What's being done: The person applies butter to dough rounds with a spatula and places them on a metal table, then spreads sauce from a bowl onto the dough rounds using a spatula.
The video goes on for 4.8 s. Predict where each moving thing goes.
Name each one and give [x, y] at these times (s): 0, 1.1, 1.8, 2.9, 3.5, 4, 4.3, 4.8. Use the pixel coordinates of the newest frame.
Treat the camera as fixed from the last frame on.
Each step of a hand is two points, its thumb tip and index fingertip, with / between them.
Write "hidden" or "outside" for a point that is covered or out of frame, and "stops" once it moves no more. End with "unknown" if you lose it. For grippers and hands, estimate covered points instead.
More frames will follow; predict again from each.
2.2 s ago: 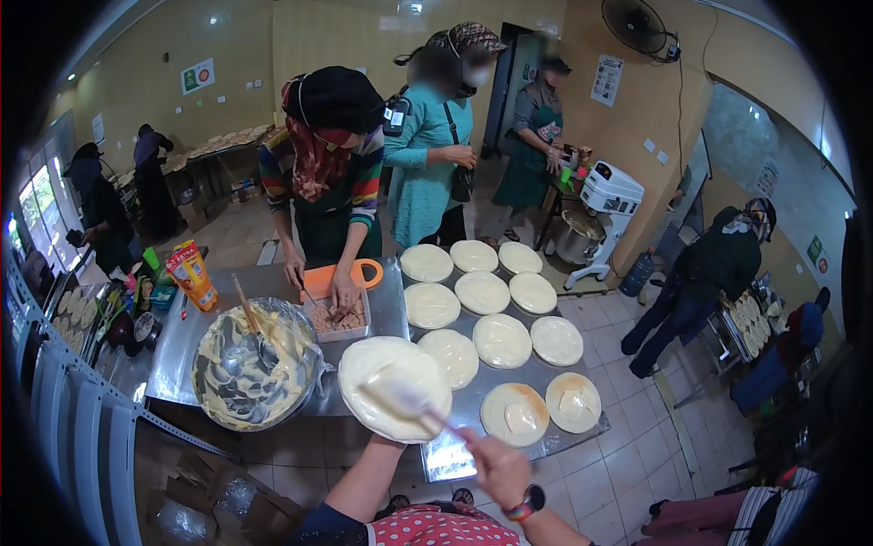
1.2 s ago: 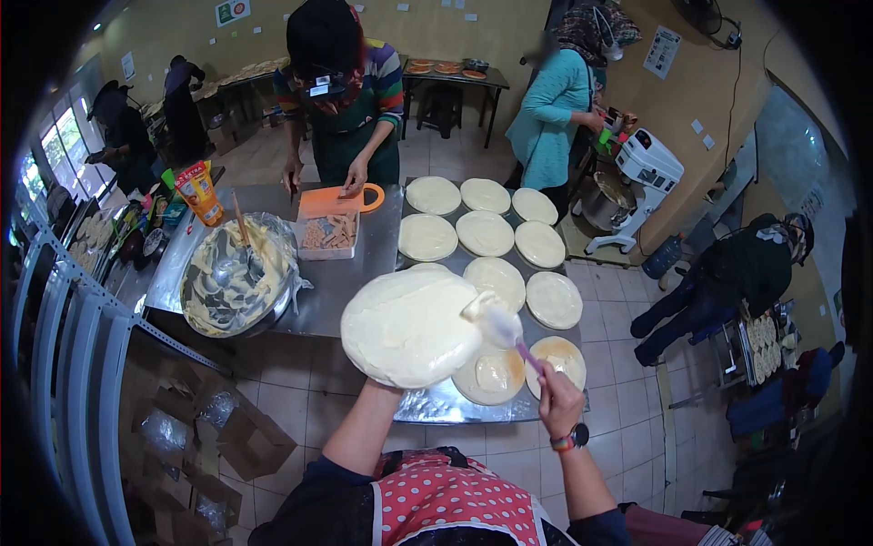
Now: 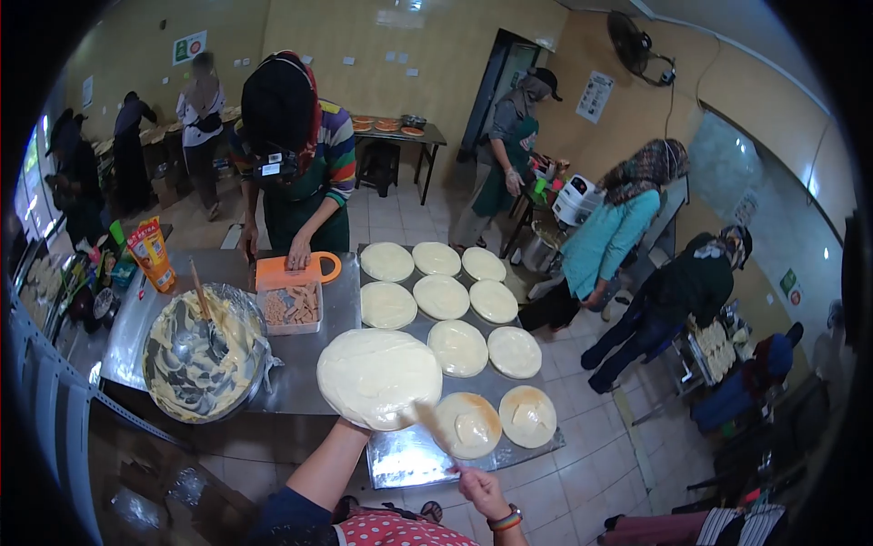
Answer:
spatula with pink handle: [439, 437] [519, 423] [516, 430] [533, 410] [533, 415] [533, 419] [537, 438] [517, 416]
right hand: [463, 475]/[449, 470] [540, 454]/[526, 456] [519, 465]/[503, 465] [545, 440]/[531, 443] unknown

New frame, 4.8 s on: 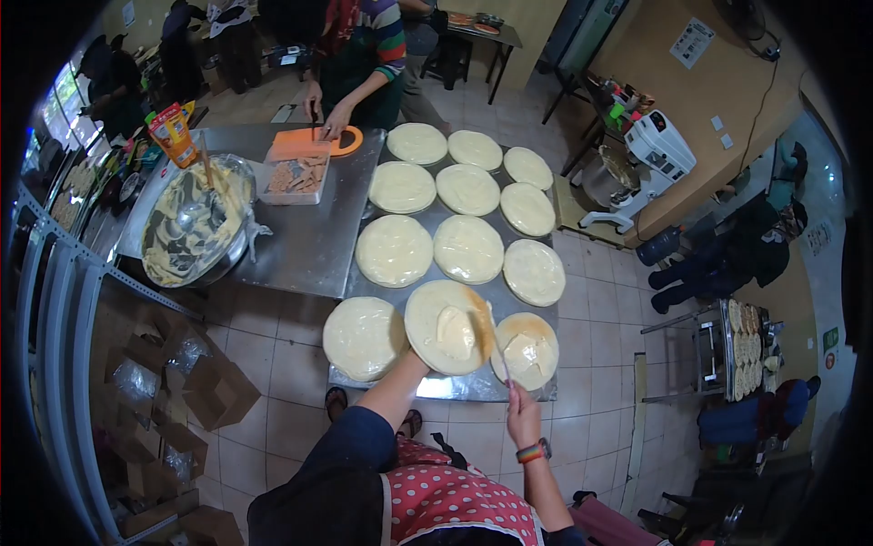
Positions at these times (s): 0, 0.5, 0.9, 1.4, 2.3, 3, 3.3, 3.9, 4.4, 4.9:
spatula with pink handle: [499, 348] [386, 346] [322, 302] [387, 266] [390, 260] [371, 306] [391, 337] [463, 290] [432, 304] [330, 364]
buttered dough round with browned edge: [449, 326] hidden hidden hidden [318, 292] hidden hidden [362, 350] [347, 333] [290, 301]
right hand: [509, 391]/[506, 383] [438, 379]/[435, 366] [383, 337]/[368, 319] [436, 312]/[423, 295] [420, 320]/[420, 301] [407, 366]/[403, 345] [444, 377]/[437, 358] [500, 335]/[500, 320] [446, 351]/[448, 341] [385, 397]/[385, 386]

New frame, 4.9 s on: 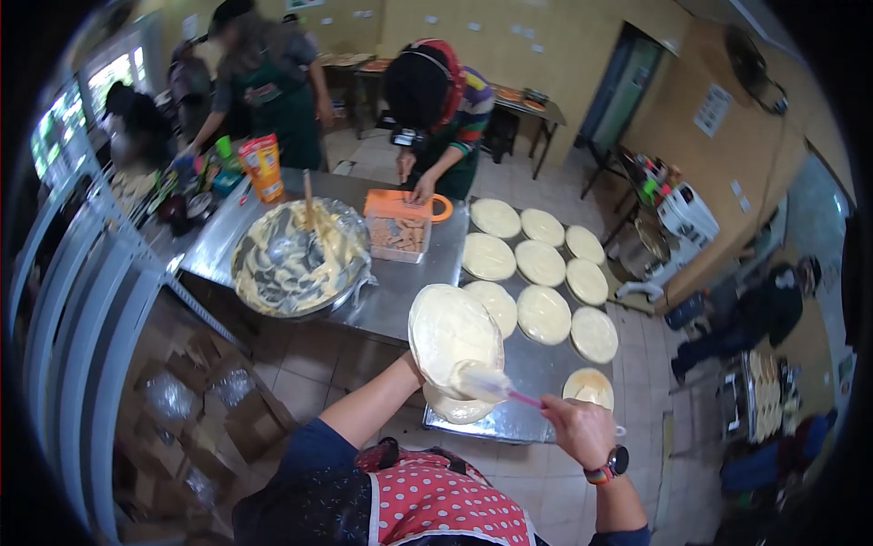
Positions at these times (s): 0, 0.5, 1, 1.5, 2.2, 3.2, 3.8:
spatula with pink handle: [502, 390] [525, 324] [564, 338] [499, 348] [511, 315] [570, 422] [510, 293]
buttered dough round with browned edge: [456, 341] [475, 360] [493, 341] [454, 306] [439, 356] [504, 331] [465, 340]
left hand: [443, 309]/[473, 309] [454, 345]/[488, 336] [487, 326]/[517, 326] [449, 282]/[481, 283] [388, 329]/[418, 313] [490, 296]/[518, 299] [454, 309]/[487, 311]
right hand: [551, 410]/[549, 402] [551, 361]/[549, 346] [577, 379]/[577, 368] [519, 394]/[522, 377] [541, 335]/[536, 322] [581, 450]/[577, 444] [548, 333]/[550, 328]

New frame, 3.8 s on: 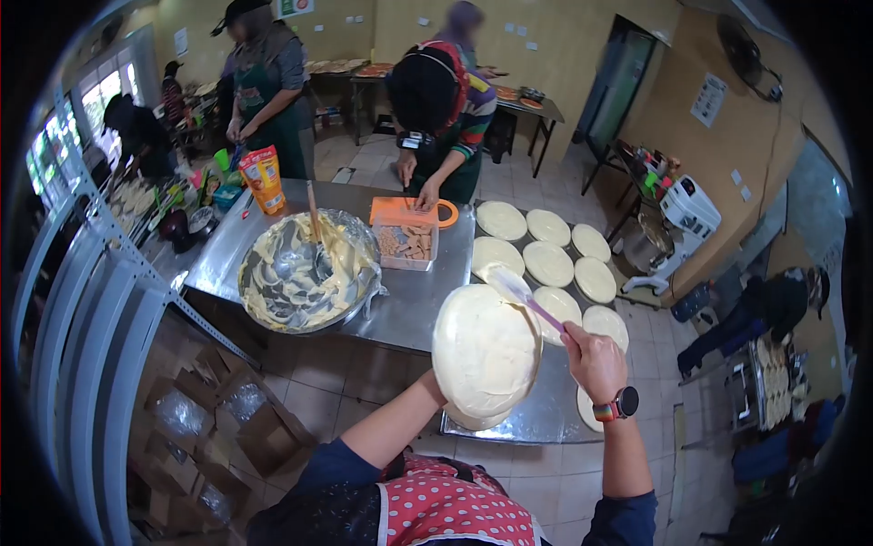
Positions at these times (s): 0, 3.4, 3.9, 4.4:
spatula with pink handle: [528, 302] [613, 343] [508, 337] [476, 361]
right hand: [568, 340]/[569, 334] [639, 374]/[638, 365] [563, 364]/[559, 358] [542, 377]/[534, 364]

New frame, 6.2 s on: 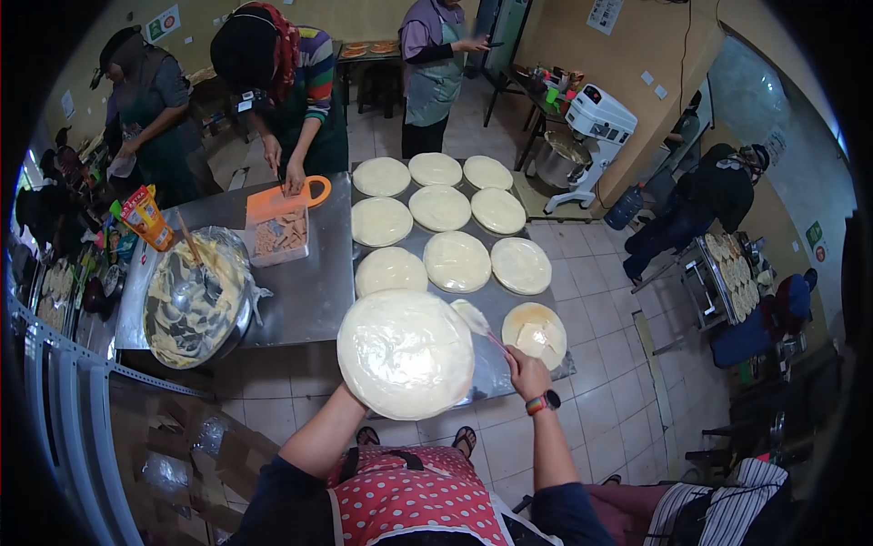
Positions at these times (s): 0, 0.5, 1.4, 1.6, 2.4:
spatula with pink handle: [487, 332] [585, 384] [567, 361] [567, 354] [578, 341]
buttered dough round with browned edge: [405, 354] [450, 356] [427, 347] stops
left hand: [380, 322]/[414, 319] [459, 342]/[477, 330] [495, 356]/[502, 362] [503, 348]/[514, 348] [492, 313]/[512, 303]
right hand: [508, 358]/[509, 350] [586, 416]/[574, 415] [579, 391]/[572, 394] [579, 378]/[574, 381] [594, 371]/[589, 369]

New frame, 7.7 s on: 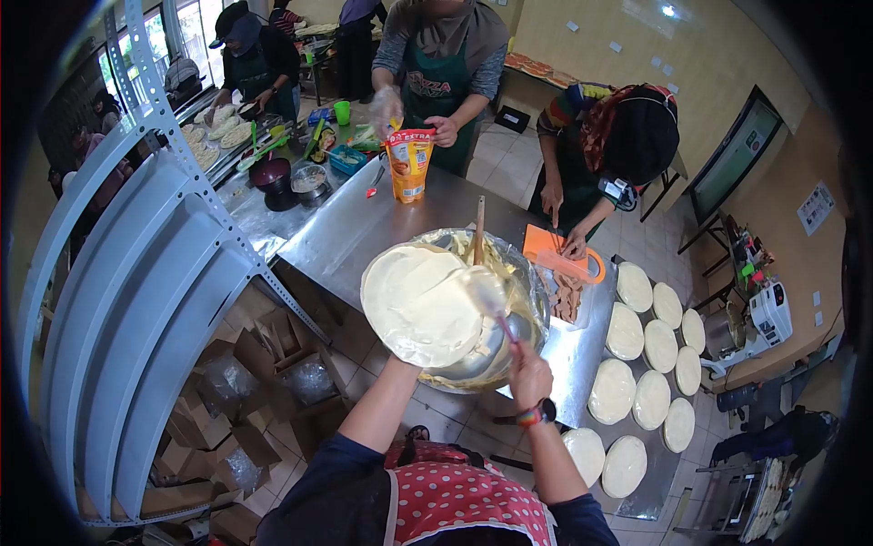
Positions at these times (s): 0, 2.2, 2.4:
spatula with pink handle: [496, 311] [561, 359] [562, 343]
right hand: [514, 348]/[515, 346] [618, 371]/[604, 360] [616, 364]/[608, 351]

